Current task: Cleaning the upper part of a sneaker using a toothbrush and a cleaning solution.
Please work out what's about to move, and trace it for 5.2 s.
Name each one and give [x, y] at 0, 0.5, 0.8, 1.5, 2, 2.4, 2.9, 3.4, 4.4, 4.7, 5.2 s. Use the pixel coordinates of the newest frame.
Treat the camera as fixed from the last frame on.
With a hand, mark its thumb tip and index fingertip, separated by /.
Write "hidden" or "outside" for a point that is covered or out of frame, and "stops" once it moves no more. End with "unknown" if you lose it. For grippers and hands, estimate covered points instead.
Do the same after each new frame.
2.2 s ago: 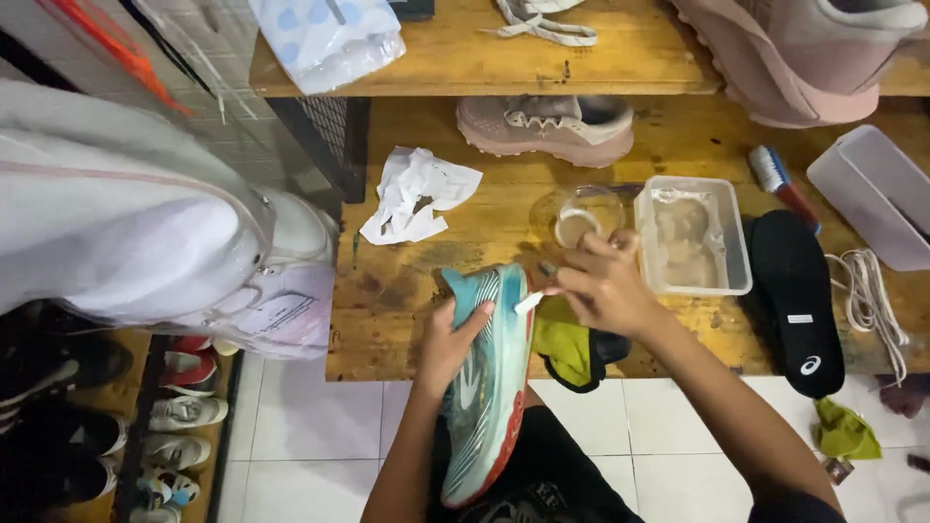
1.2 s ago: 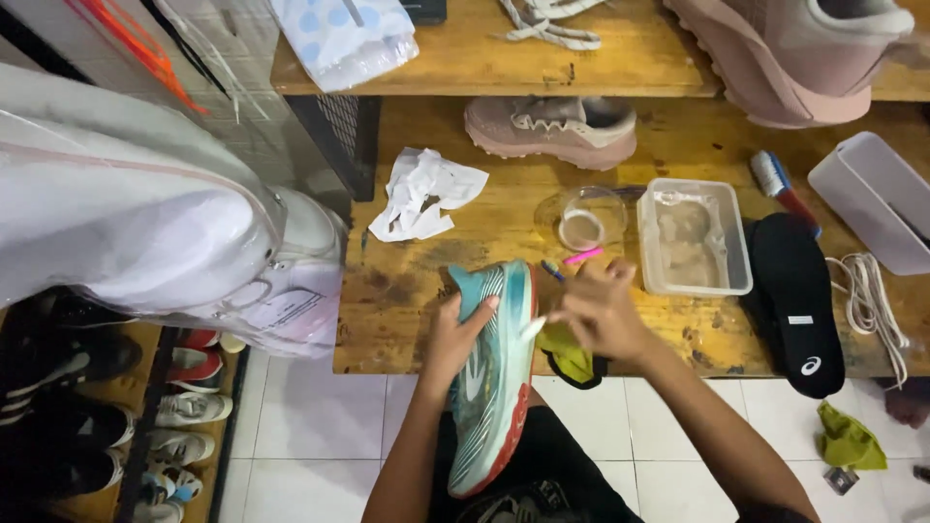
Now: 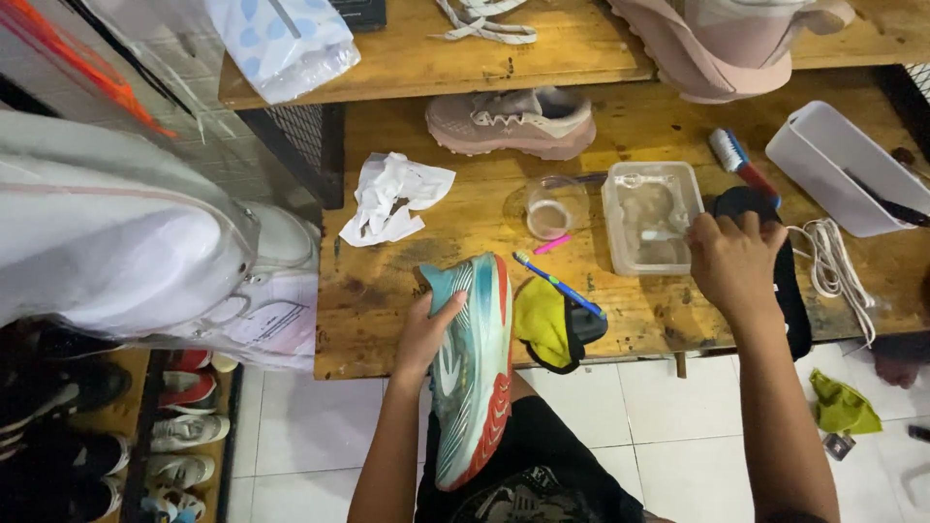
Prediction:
teal running sneaker with red sole: [474, 369] [467, 369] [449, 365] [447, 335] [433, 329] [415, 321] [422, 323] [435, 341] [429, 354] [455, 366] [472, 362]
white toothbrush: [683, 235] [684, 258] stops
yellow-green and black cloth: [555, 323] [555, 323] [528, 318] [469, 292] [490, 399] [417, 334] [485, 410] [443, 309] [494, 354] [538, 361] [538, 361]
left hand: [462, 293]/[468, 295] [455, 297]/[456, 295] [437, 301]/[438, 293] [431, 323]/[423, 304] [397, 332]/[405, 320] [396, 335]/[398, 317] [371, 326]/[374, 307] [403, 334]/[404, 325] [379, 277]/[395, 266] [429, 269]/[443, 279] [473, 288]/[470, 286]
right hand: [706, 241]/[703, 245] [582, 285]/[591, 281] [533, 339]/[534, 306] [457, 307]/[446, 263] [516, 394]/[491, 363] [445, 342]/[428, 316] [502, 423]/[489, 401] [461, 325]/[459, 295] [527, 350]/[521, 323] [563, 306]/[572, 289] [561, 304]/[568, 294]

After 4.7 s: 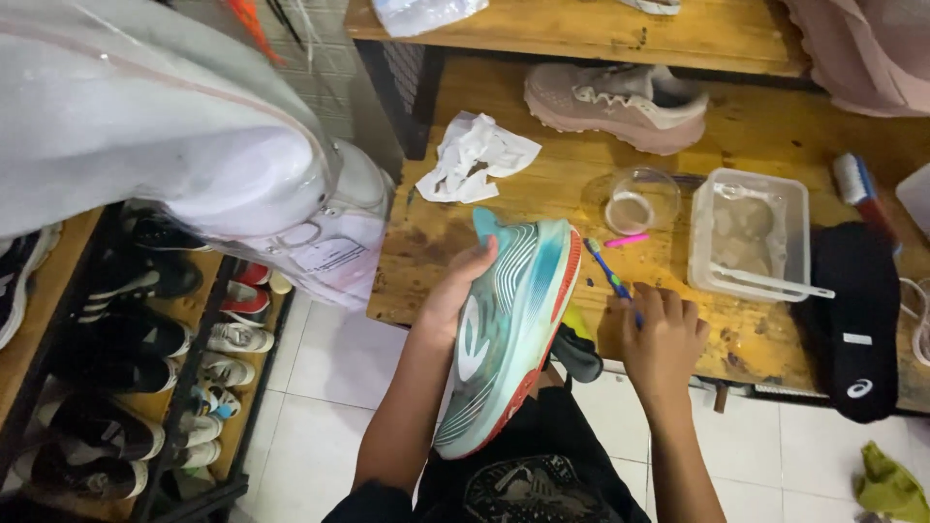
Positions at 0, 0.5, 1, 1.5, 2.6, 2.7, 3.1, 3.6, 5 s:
teal running sneaker with red sole: [507, 334] [521, 336] [533, 334] [557, 338] [555, 337] [554, 336] [547, 329] [546, 327] [543, 322]
white toothbrush: [775, 283] [775, 283] [775, 283] [755, 272] [784, 285] [771, 286] [684, 203] [671, 223] [635, 249]
blue toothbrush: [616, 283] [622, 279] [628, 285] [633, 293] stops
left hand: [504, 233]/[513, 246] [539, 264]/[534, 262] [541, 269]/[538, 264] [583, 266]/[572, 273] [601, 292]/[562, 259] [602, 285]/[576, 258] [592, 274]/[574, 251] [591, 273]/[578, 255] [590, 263]/[575, 252]
right hand: [623, 303]/[637, 289] [621, 301]/[631, 293] [630, 302]/[641, 288] [761, 262]/[777, 267] [800, 299]/[811, 314] [771, 294]/[795, 305] [707, 207]/[704, 201] [684, 214]/[709, 224] [632, 230]/[654, 249]

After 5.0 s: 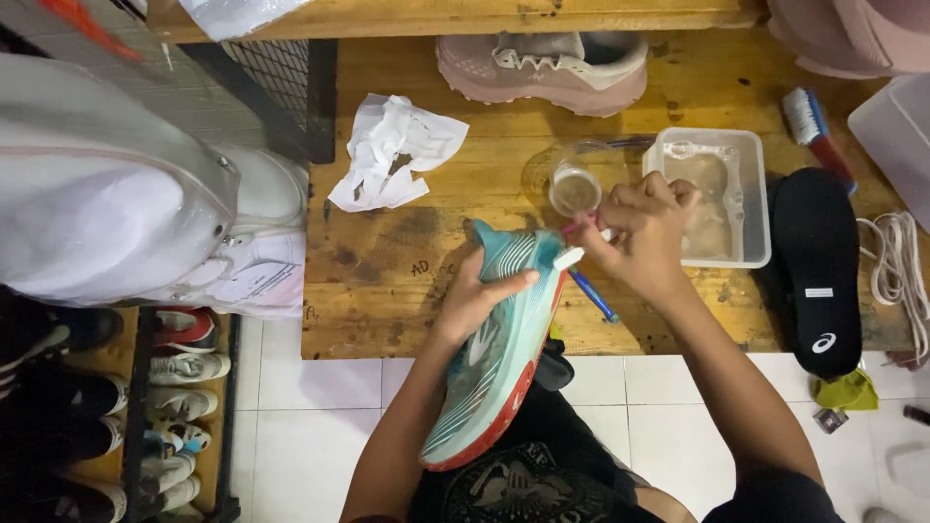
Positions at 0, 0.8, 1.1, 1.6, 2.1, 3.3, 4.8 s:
white toothbrush: [587, 245] [578, 247] [572, 249] [577, 242] [571, 249] [590, 280] [534, 357]
left hand: [538, 274]/[522, 257] [536, 278]/[521, 249] [533, 281]/[513, 246] [539, 277]/[519, 246] [541, 275]/[518, 244] [540, 266]/[518, 245] [546, 262]/[499, 234]
right hand: [581, 221]/[607, 239] [556, 231]/[589, 237] [550, 228]/[582, 237] [571, 211]/[596, 230] [570, 224]/[581, 229] [608, 248]/[614, 276] [531, 342]/[544, 353]

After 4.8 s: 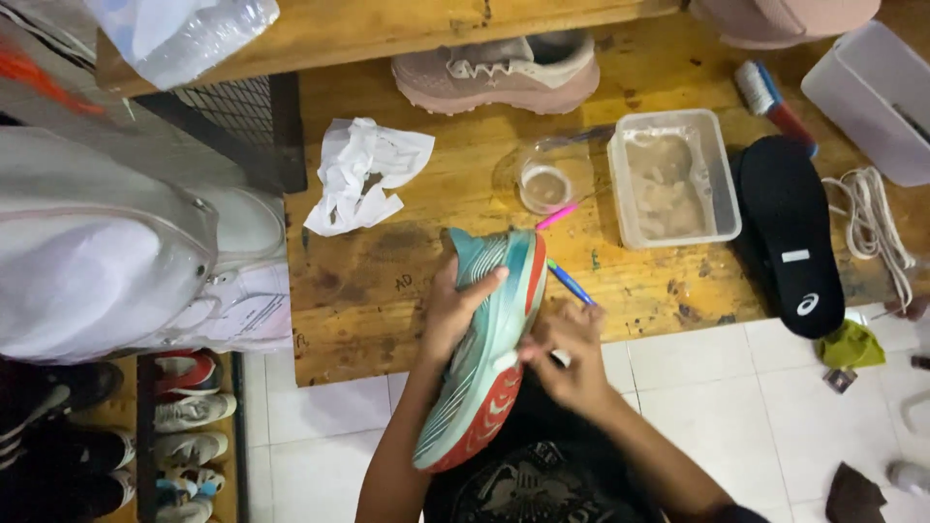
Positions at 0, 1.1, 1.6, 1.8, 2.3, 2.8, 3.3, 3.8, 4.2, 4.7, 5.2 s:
white toothbrush: [523, 356] [528, 352] [543, 326] [516, 375] [533, 344] [527, 349] [511, 370] [514, 359] [511, 365] [533, 312] [550, 268]
left hand: [521, 261]/[475, 239] [501, 281]/[482, 249] [501, 292]/[480, 254] [500, 292]/[482, 256] [499, 290]/[486, 263] [498, 290]/[475, 254] [500, 285]/[469, 251] [513, 272]/[467, 242] [494, 286]/[466, 253] [503, 273]/[475, 247] [509, 267]/[498, 261]
right hand: [519, 341]/[533, 350] [526, 339]/[536, 349] [529, 329]/[544, 343] [513, 364]/[522, 371] [528, 343]/[538, 348] [517, 353]/[547, 363] [512, 357]/[535, 364] [519, 342]/[538, 349] [514, 355]/[530, 358] [537, 298]/[557, 315] [548, 269]/[578, 275]

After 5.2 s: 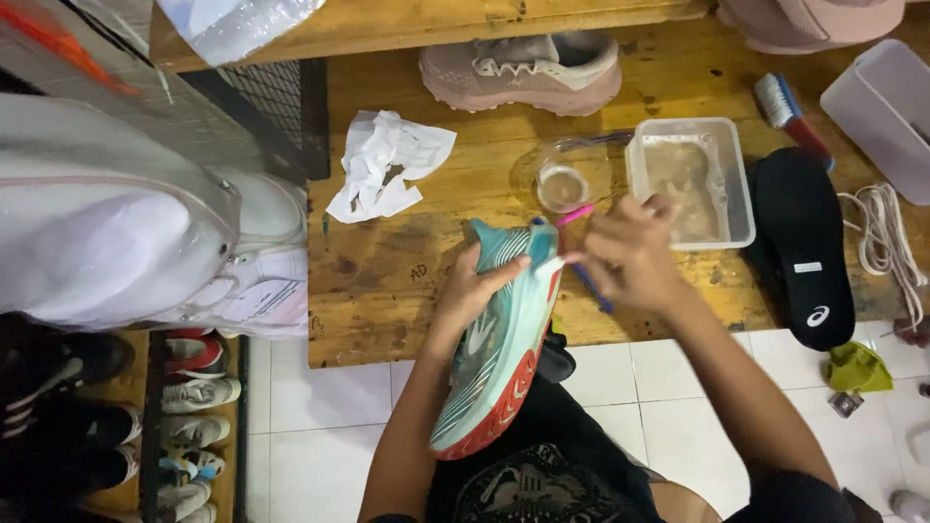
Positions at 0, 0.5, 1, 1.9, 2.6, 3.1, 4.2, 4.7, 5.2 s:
teal running sneaker with red sole: [498, 340] [491, 335] [492, 338] [494, 348] [487, 385] stops
white toothbrush: [564, 261] [550, 308] [547, 286] [616, 162] [589, 235] [562, 285] [554, 343] [564, 274] [579, 167]
left hand: [524, 259]/[512, 254] [528, 264]/[513, 255] [540, 260]/[523, 250] [497, 275]/[490, 262] [518, 325]/[512, 317] [515, 326]/[507, 334] [523, 326]/[511, 336] [525, 319]/[513, 331] [519, 320]/[518, 311]
right hand: [562, 262]/[591, 270] [554, 285]/[552, 292] [555, 265]/[566, 265] [621, 161]/[636, 169] [590, 209]/[611, 217] [552, 271]/[575, 277] [549, 300]/[573, 310] [557, 256]/[587, 269] [598, 166]/[593, 154]

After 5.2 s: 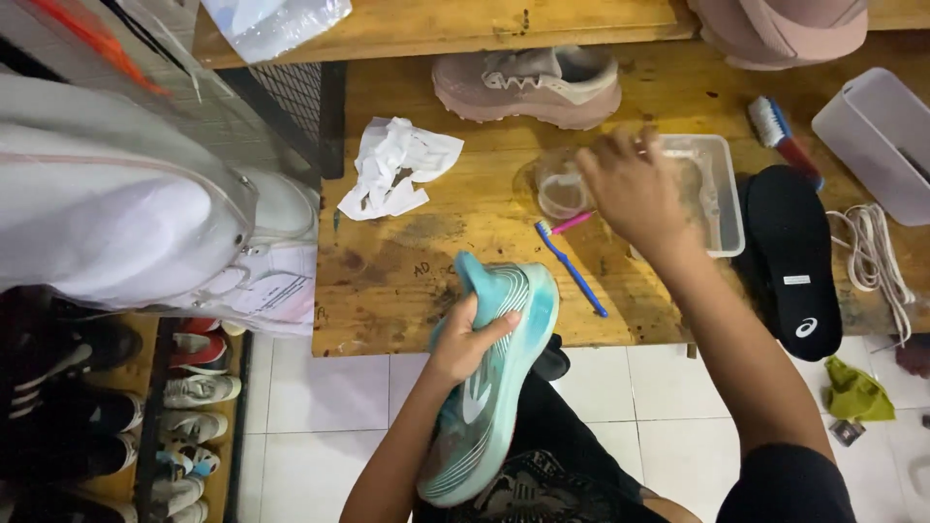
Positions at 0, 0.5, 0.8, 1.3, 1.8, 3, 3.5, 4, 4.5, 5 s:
teal running sneaker with red sole: [487, 381] [499, 380] [496, 383] [498, 383] [498, 380] [488, 381] [498, 363] stops
white toothbrush: [578, 174] [579, 262] [553, 332] [571, 298] [560, 315] [562, 194] [583, 314] [550, 367] [581, 317] [547, 376]
left hand: [516, 317]/[515, 308] [523, 309]/[526, 299] [525, 311]/[530, 300] [520, 311]/[524, 300] [523, 309]/[521, 322] [493, 328]/[496, 329] [522, 303]/[494, 337] stops
right hand: [597, 174]/[592, 163] [586, 243]/[610, 247] [557, 309]/[582, 316] [586, 292]/[601, 304] [567, 308]/[591, 317] [578, 184]/[573, 185] [581, 279]/[608, 297] [565, 317]/[593, 341] [662, 297]/[665, 322] [565, 331]/[588, 341]

